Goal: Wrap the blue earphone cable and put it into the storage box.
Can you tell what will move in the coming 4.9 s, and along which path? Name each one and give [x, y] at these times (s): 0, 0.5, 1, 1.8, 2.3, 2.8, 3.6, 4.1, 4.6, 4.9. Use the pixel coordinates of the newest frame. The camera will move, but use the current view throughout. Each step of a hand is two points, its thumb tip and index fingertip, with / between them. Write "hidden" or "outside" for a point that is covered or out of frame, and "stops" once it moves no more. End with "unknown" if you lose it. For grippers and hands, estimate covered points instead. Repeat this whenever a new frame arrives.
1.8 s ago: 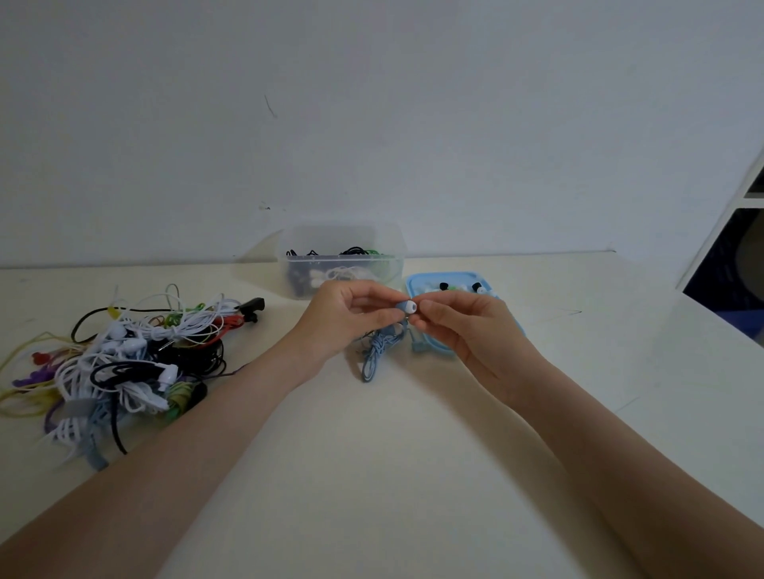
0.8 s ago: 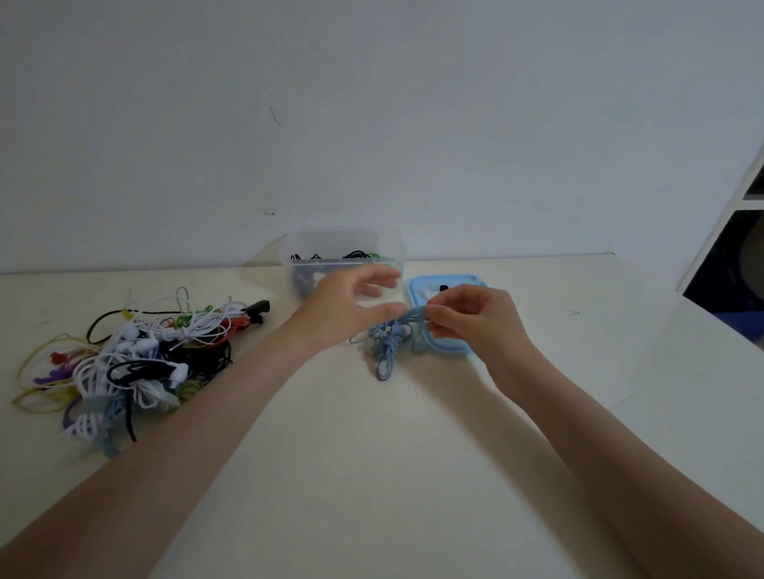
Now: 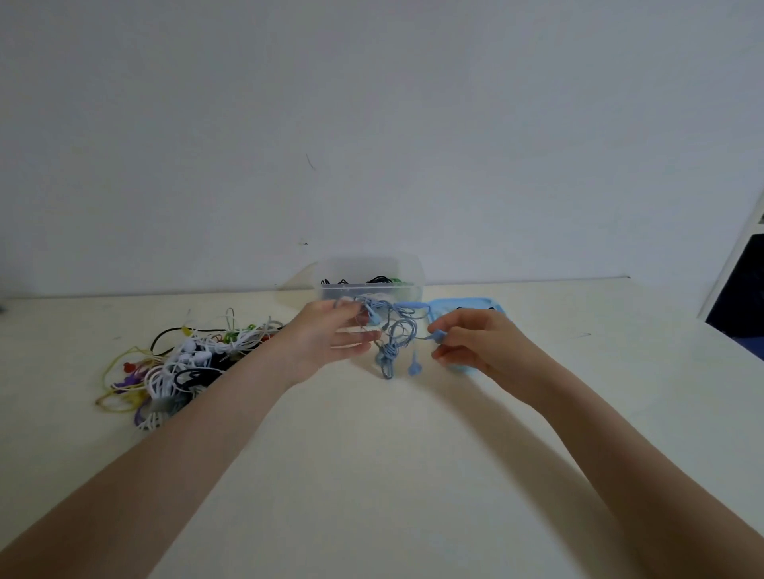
light blue bundled earphones: [395, 347] [407, 351] [416, 327] [443, 315] [460, 313] [455, 292] [432, 329] [448, 323] [445, 319] [442, 316]
light blue earphones with loose loops: [384, 310] [378, 293] [364, 318] [398, 338] [385, 347] [384, 316] [376, 299] [367, 319] [383, 335] [389, 337]
left hand: [366, 304]/[375, 312] [364, 291]/[375, 298] [362, 310]/[372, 313] [410, 334]/[409, 308] [403, 319]/[404, 302] [386, 309]/[389, 296] [386, 298]/[374, 290] [376, 304]/[380, 290] [405, 306]/[404, 308] [412, 299]/[415, 310]
right hand: [440, 337]/[430, 334] [411, 333]/[401, 346] [433, 314]/[423, 326] [452, 306]/[447, 310] [459, 300]/[451, 305] [452, 287]/[446, 287] [408, 324]/[408, 310] [438, 313]/[423, 303] [431, 306]/[424, 293] [429, 306]/[418, 289]

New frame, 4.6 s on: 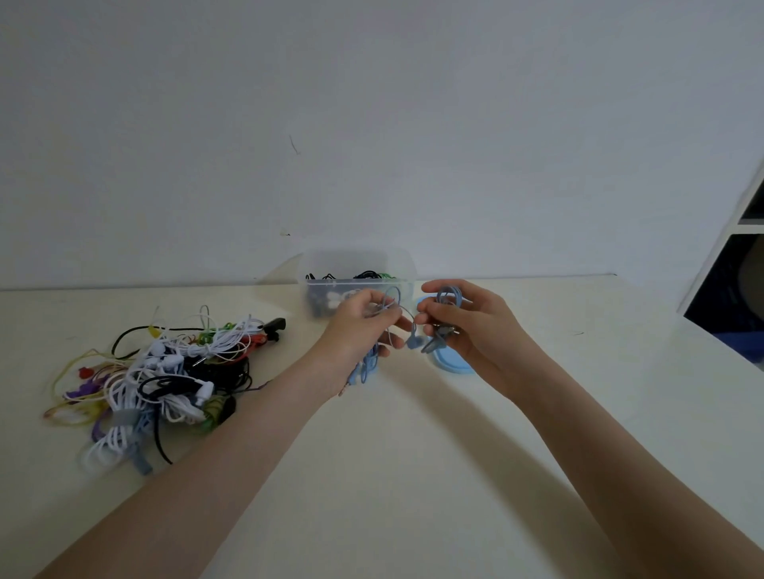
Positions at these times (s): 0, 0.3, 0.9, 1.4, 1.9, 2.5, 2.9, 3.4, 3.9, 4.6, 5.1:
light blue bundled earphones: [443, 320] [440, 317] [403, 239] [369, 274] stops
light blue earphones with loose loops: [375, 337] [383, 339] [358, 343] [381, 331] [397, 348] [392, 356] [402, 354] [398, 351] [403, 352] [408, 353] [411, 354]
left hand: [399, 305]/[398, 307] [408, 298]/[411, 310] [373, 303]/[375, 300] [382, 299]/[388, 285] [408, 342]/[400, 318] [389, 330]/[406, 329] [420, 350]/[425, 338] [420, 338]/[426, 338] [424, 343]/[427, 338] [421, 350]/[423, 344] [415, 352]/[416, 353]
right hand: [428, 306]/[420, 292] [426, 306]/[415, 287] [402, 241]/[382, 223] [396, 233]/[385, 229] [452, 318]/[448, 321] [456, 307]/[451, 312] [429, 344]/[434, 341] [437, 339]/[433, 332] [430, 342]/[423, 339] stops

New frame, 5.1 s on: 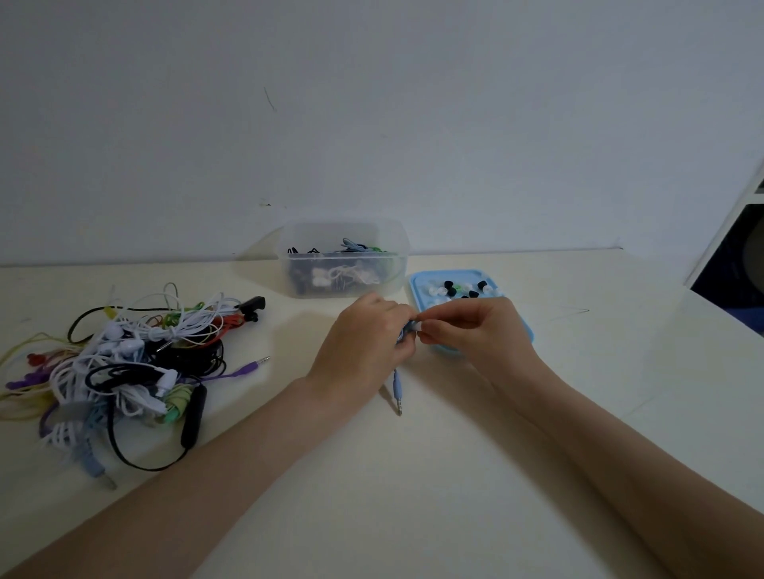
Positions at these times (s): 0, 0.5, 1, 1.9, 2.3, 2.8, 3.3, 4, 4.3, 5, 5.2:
light blue earphones with loose loops: [403, 335] [396, 332] [390, 340] [376, 359] [375, 357] [382, 360] [378, 360] [383, 360] [375, 349] [374, 346] [380, 342]
left hand: [408, 334]/[409, 334] [413, 325]/[425, 314] [417, 325]/[417, 310] [411, 326]/[423, 318] [410, 325]/[420, 314] [426, 330]/[430, 317] [414, 315]/[418, 318] [412, 323]/[426, 313] [378, 288]/[402, 286] [352, 346]/[351, 336] [365, 322]/[373, 310]
right hand: [420, 327]/[414, 319] [424, 323]/[421, 319] [423, 325]/[418, 316] [426, 333]/[421, 323] [425, 330]/[427, 320] [424, 332]/[429, 328] [483, 291]/[473, 297] [456, 297]/[454, 303] [440, 309]/[435, 306] [425, 327]/[419, 325] [418, 325]/[413, 323]

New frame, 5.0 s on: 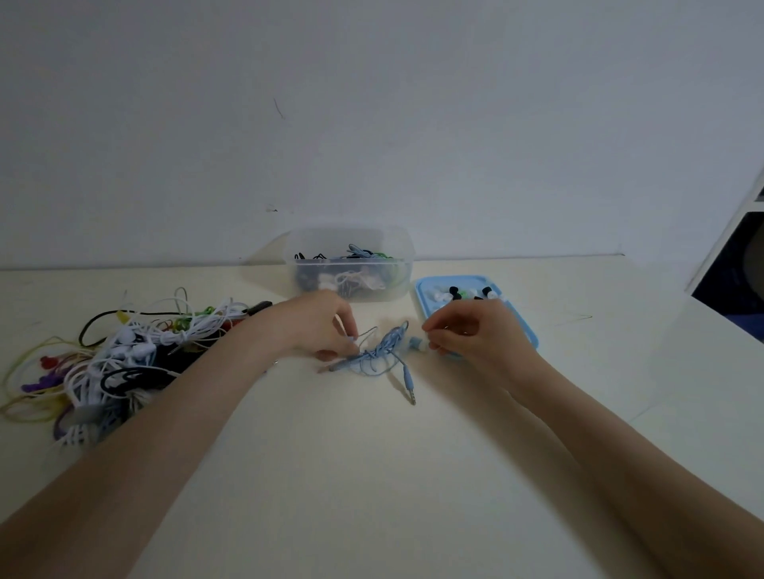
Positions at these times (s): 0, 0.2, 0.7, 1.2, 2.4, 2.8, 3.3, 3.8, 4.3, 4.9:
light blue earphones with loose loops: [381, 351] [387, 348] [402, 341] [401, 342] [408, 348] stops
white silicone ear tip: [426, 340] [421, 334] [432, 305] [426, 309] [426, 313] [425, 313] [423, 316] stops
left hand: [359, 351]/[357, 341] [372, 327]/[380, 315] [412, 306]/[417, 294] [408, 310]/[414, 301] [414, 307]/[420, 313] [412, 319]/[412, 302] [413, 322]/[415, 305] stops
right hand: [430, 333]/[425, 330] [424, 330]/[420, 329] [437, 308]/[434, 300] [429, 311]/[427, 301] [430, 313]/[427, 306] [428, 314]/[425, 306] [429, 316]/[421, 309] stops

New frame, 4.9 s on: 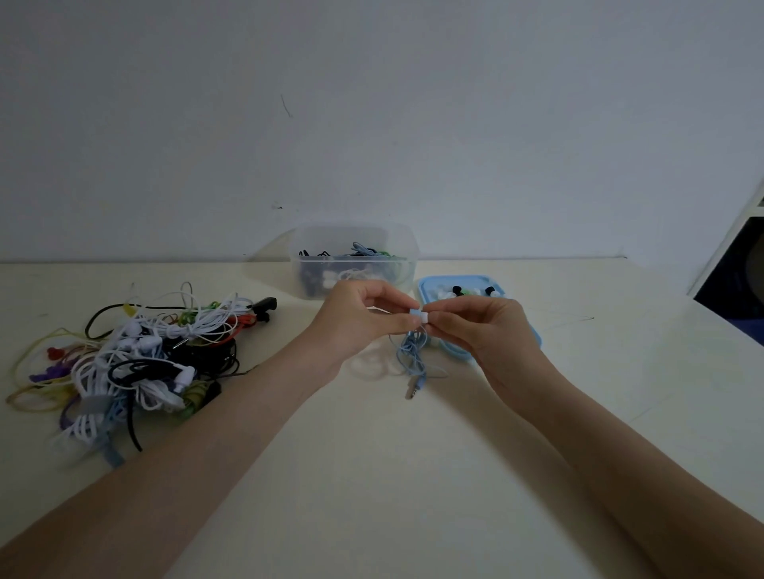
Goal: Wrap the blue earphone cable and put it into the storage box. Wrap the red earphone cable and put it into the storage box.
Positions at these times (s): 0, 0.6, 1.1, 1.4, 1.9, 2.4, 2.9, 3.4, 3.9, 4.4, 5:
light blue earphones with loose loops: [411, 349] [417, 351] [414, 352] [414, 352] [413, 352] [402, 346] [389, 340] [384, 320] [360, 225] [357, 238] [357, 238]
red and black ear-hook earphones: [248, 319] [248, 319] [248, 319] [248, 319] [248, 319] [248, 319] [248, 319] [248, 319] [248, 319] [248, 319] [285, 290]
left hand: [420, 321]/[418, 308] [417, 320]/[418, 306] [415, 327]/[417, 311] [416, 327]/[416, 310] [418, 329]/[418, 313] [395, 326]/[395, 308] [377, 334]/[389, 316] [390, 305]/[386, 303] [344, 187]/[346, 187] [309, 258]/[302, 270] [285, 238]/[296, 236]
right hand: [428, 318]/[421, 312] [425, 314]/[417, 313] [425, 322]/[417, 317] [426, 320]/[419, 315] [417, 324]/[415, 317] [451, 301]/[440, 300] [413, 340]/[393, 329] [384, 306]/[386, 305] [371, 216]/[376, 215] [313, 256]/[302, 256] [309, 270]/[314, 263]

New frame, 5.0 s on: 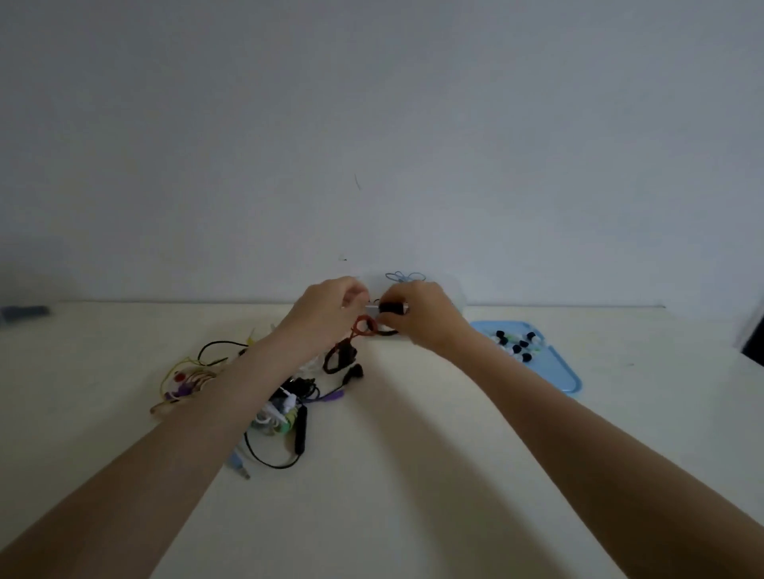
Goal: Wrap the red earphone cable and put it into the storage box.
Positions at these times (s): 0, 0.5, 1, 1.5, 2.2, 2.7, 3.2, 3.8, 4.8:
red and black ear-hook earphones: [362, 331] [467, 336] [449, 354] [464, 351] [462, 354] [464, 356] stops
black silicone ear tip: hidden hidden hidden hidden [522, 350] [472, 350] [472, 347] [472, 353] [476, 353]
left hand: [365, 289]/[370, 286] [462, 317]/[465, 312] [437, 326]/[445, 322] [455, 348]/[461, 345] [466, 361]/[476, 345] [465, 359]/[481, 341] [466, 347]/[477, 342] [462, 358]/[484, 343] [467, 361]/[474, 334]
right hand: [379, 314]/[382, 309] [477, 314]/[487, 317] [449, 333]/[459, 332] [535, 351]/[530, 352] [533, 351]/[524, 349] [480, 354]/[475, 347] [478, 351]/[472, 341] [478, 358]/[473, 346] [485, 357]/[479, 347]

